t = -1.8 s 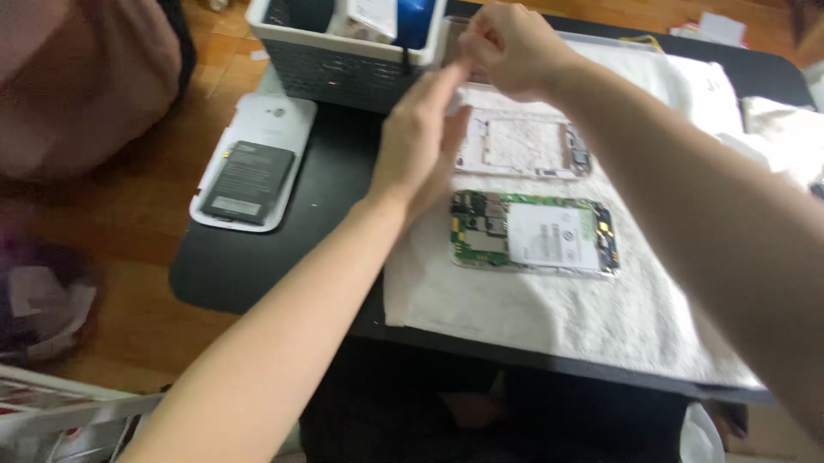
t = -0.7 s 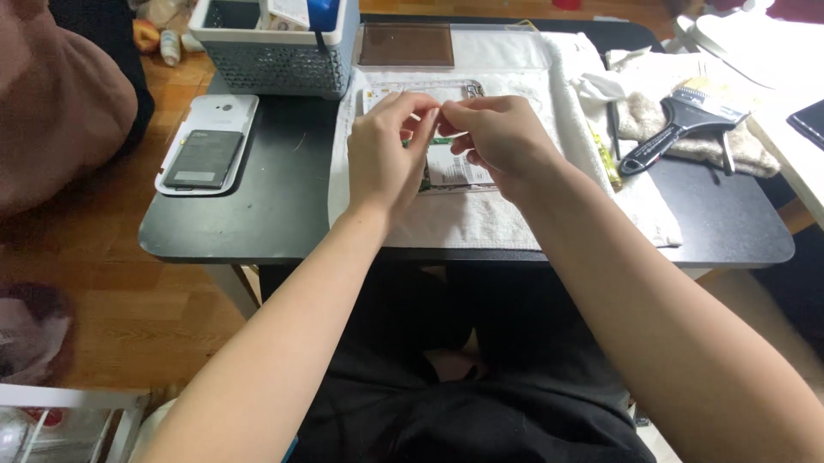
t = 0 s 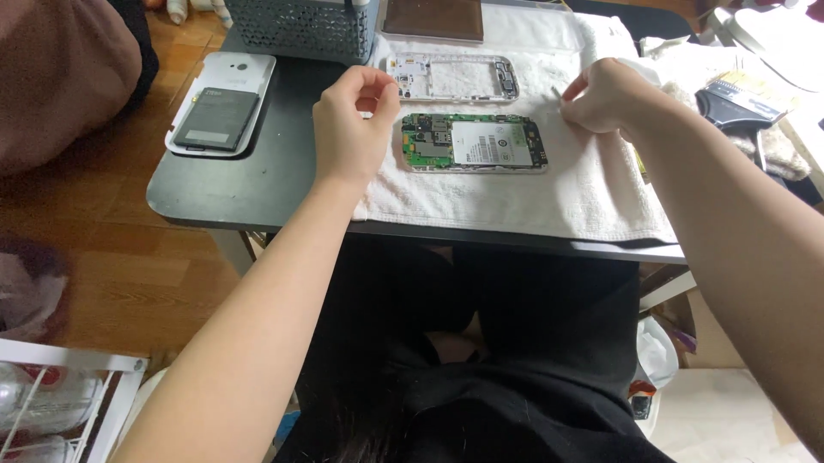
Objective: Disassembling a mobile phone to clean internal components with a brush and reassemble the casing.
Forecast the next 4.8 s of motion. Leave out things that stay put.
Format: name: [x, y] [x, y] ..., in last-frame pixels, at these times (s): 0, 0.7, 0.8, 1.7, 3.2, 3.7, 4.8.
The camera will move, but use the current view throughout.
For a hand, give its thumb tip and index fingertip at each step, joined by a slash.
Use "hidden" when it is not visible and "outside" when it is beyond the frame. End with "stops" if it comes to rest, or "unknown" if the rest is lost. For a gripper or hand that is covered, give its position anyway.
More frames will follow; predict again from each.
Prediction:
small silver screwdriver: [559, 94] [445, 81] [444, 86] [443, 82] [418, 109] [409, 108] [411, 107]
left hand: [391, 86]/[395, 91] [415, 98]/[409, 83] [415, 98]/[408, 85] [412, 95]/[406, 88] [400, 146]/[406, 73] [401, 153]/[398, 55] [400, 156]/[399, 57]
right hand: [562, 109]/[565, 109] [440, 69]/[433, 91] [437, 74]/[431, 91] [431, 69]/[431, 91] [407, 118]/[411, 125] [402, 122]/[409, 129] [394, 117]/[423, 130]

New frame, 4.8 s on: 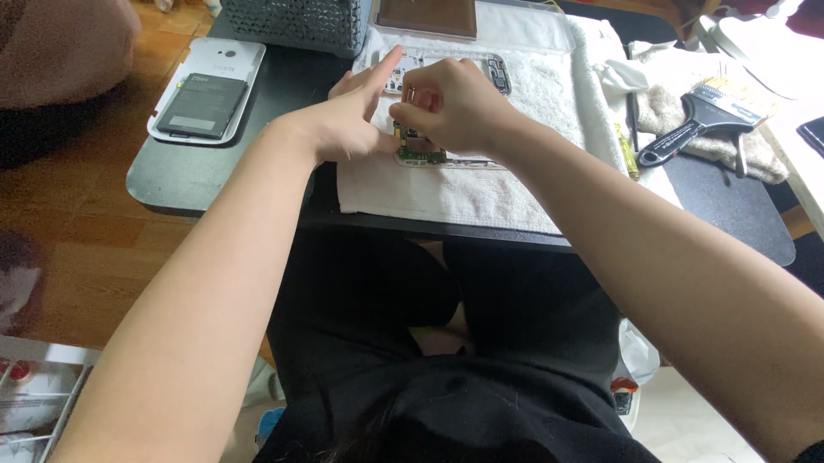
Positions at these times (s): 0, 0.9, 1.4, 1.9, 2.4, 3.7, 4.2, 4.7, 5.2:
small silver screwdriver: [411, 99] hidden hidden hidden hidden hidden hidden hidden [448, 86]
left hand: [399, 148]/[400, 48] [416, 132]/[405, 135] [411, 123]/[410, 121] [419, 126]/[398, 132] [410, 133]/[412, 129] [364, 147]/[385, 58] [367, 138]/[392, 65] [380, 147]/[386, 48] [372, 92]/[379, 65]
right hand: [394, 109]/[422, 123] [370, 79]/[416, 131] [402, 114]/[414, 116] [375, 104]/[423, 138] [401, 115]/[413, 128] [401, 127]/[420, 131] [393, 133]/[422, 140] [394, 120]/[409, 117] [441, 56]/[460, 106]

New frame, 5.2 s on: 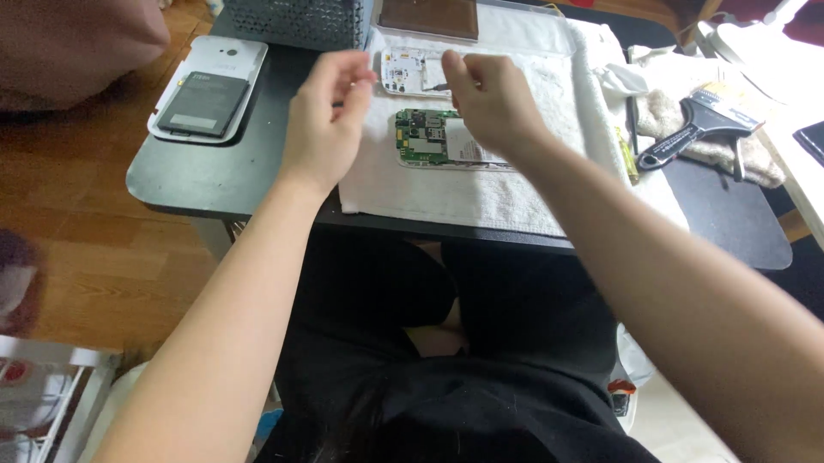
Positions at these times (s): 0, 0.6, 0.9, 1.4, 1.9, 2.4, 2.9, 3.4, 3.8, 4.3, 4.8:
small silver screwdriver: [447, 87] [322, 79] [324, 84] [329, 91] stops
thin black long-handled brush: [633, 120] [666, 119] [683, 119] [713, 119] [573, 93] [586, 102] stops
left hand: [370, 93]/[378, 66] [307, 79]/[307, 88] [373, 92]/[370, 79] [374, 113]/[402, 112] [369, 113]/[396, 108] [368, 111]/[399, 105] [372, 112]/[401, 106] stops
right hand: [439, 58]/[458, 107] [604, 114]/[593, 112] [644, 133]/[625, 124] [676, 113]/[665, 125] [598, 54]/[560, 83] [564, 73]/[557, 101] [578, 70]/[550, 97] stops

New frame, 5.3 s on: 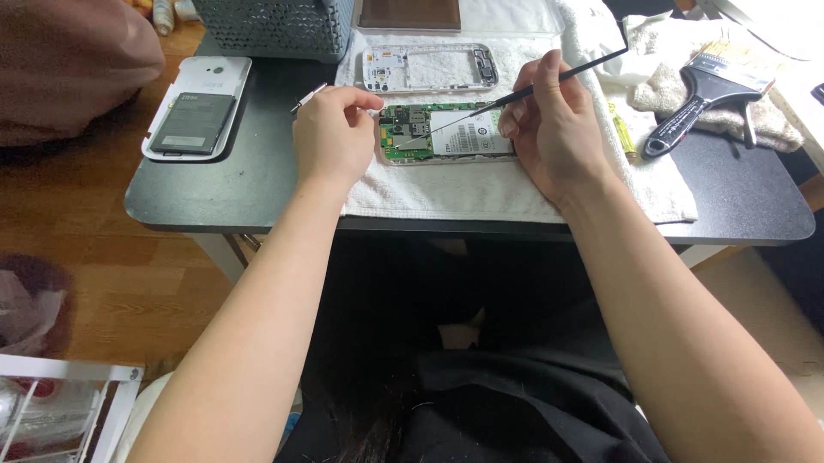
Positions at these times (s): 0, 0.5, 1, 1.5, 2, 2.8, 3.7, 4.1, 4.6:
thin black long-handled brush: [548, 82] [548, 85] [559, 82] [560, 87] [562, 87] [561, 87] [584, 87] [572, 80] [548, 82]
right hand: [552, 53]/[526, 81] [556, 53]/[529, 82] [571, 49]/[538, 81] [570, 62]/[544, 89] [571, 63]/[548, 89] [571, 62]/[547, 88] [600, 61]/[571, 88] [575, 55]/[551, 82] [542, 63]/[517, 85]

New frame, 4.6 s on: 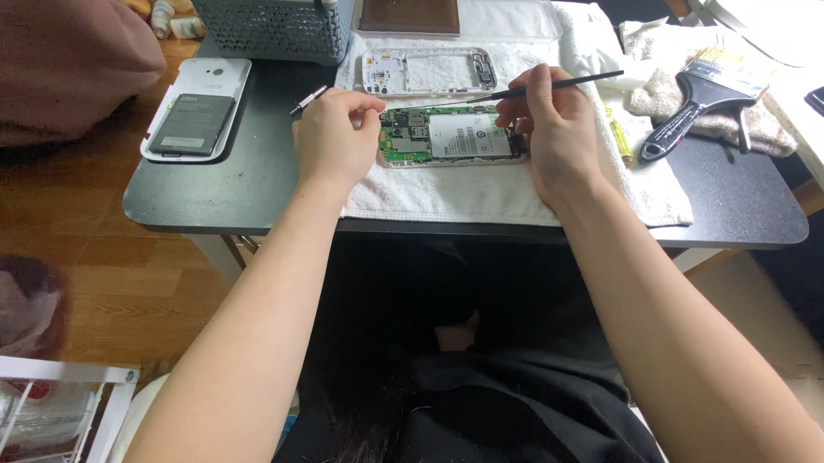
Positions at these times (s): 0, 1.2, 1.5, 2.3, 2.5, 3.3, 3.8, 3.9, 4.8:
thin black long-handled brush: [546, 86] [607, 86] [614, 87] [649, 100] [675, 108] [708, 124] [715, 127] [712, 124] [621, 95]
left hand: [368, 113]/[388, 111] [352, 119]/[395, 110] [361, 118]/[399, 116] [364, 114]/[399, 115] [366, 113]/[399, 117] [357, 112]/[383, 105] [350, 117]/[383, 106] [350, 116]/[383, 107] [294, 114]/[293, 88]
right hand: [540, 67]/[515, 88] [626, 59]/[586, 86] [633, 61]/[593, 90] [673, 75]/[626, 100] [702, 90]/[654, 105] [750, 103]/[695, 125] [753, 108]/[701, 120] [748, 105]/[693, 129] [708, 135]/[608, 100]

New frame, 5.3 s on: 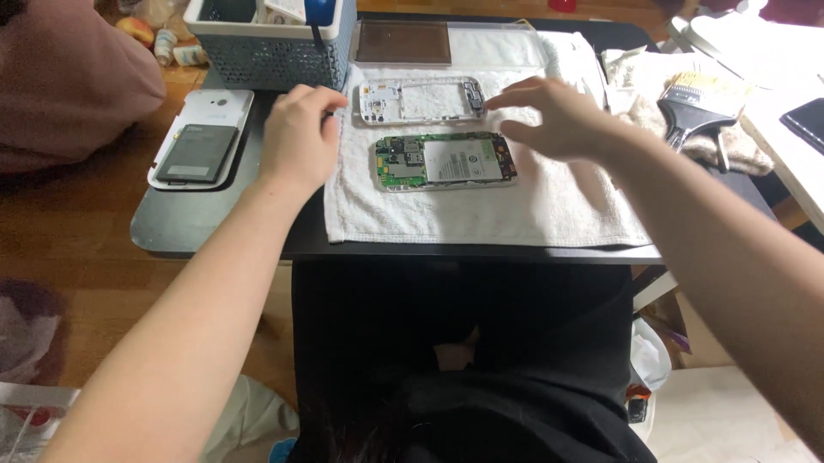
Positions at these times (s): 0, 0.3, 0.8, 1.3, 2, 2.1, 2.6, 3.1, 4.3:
white plastic phone midframe: [421, 100] [421, 100] [421, 103] [423, 107] [431, 79] [444, 68] [468, 83] [489, 75] [473, 77]
left hand: [327, 118]/[343, 105] [374, 122]/[383, 119] [383, 121]/[394, 127] [384, 116]/[401, 122] [343, 99]/[348, 68] [345, 112]/[357, 81] [348, 124]/[374, 112] [407, 137]/[384, 115] [412, 108]/[409, 112]
right hand: [505, 126]/[485, 105] [464, 124]/[452, 113] [471, 111]/[465, 99] [487, 113]/[496, 85] [496, 92]/[493, 81] [510, 87]/[508, 77] [522, 96]/[524, 92] [537, 93]/[542, 87] [532, 90]/[532, 59]

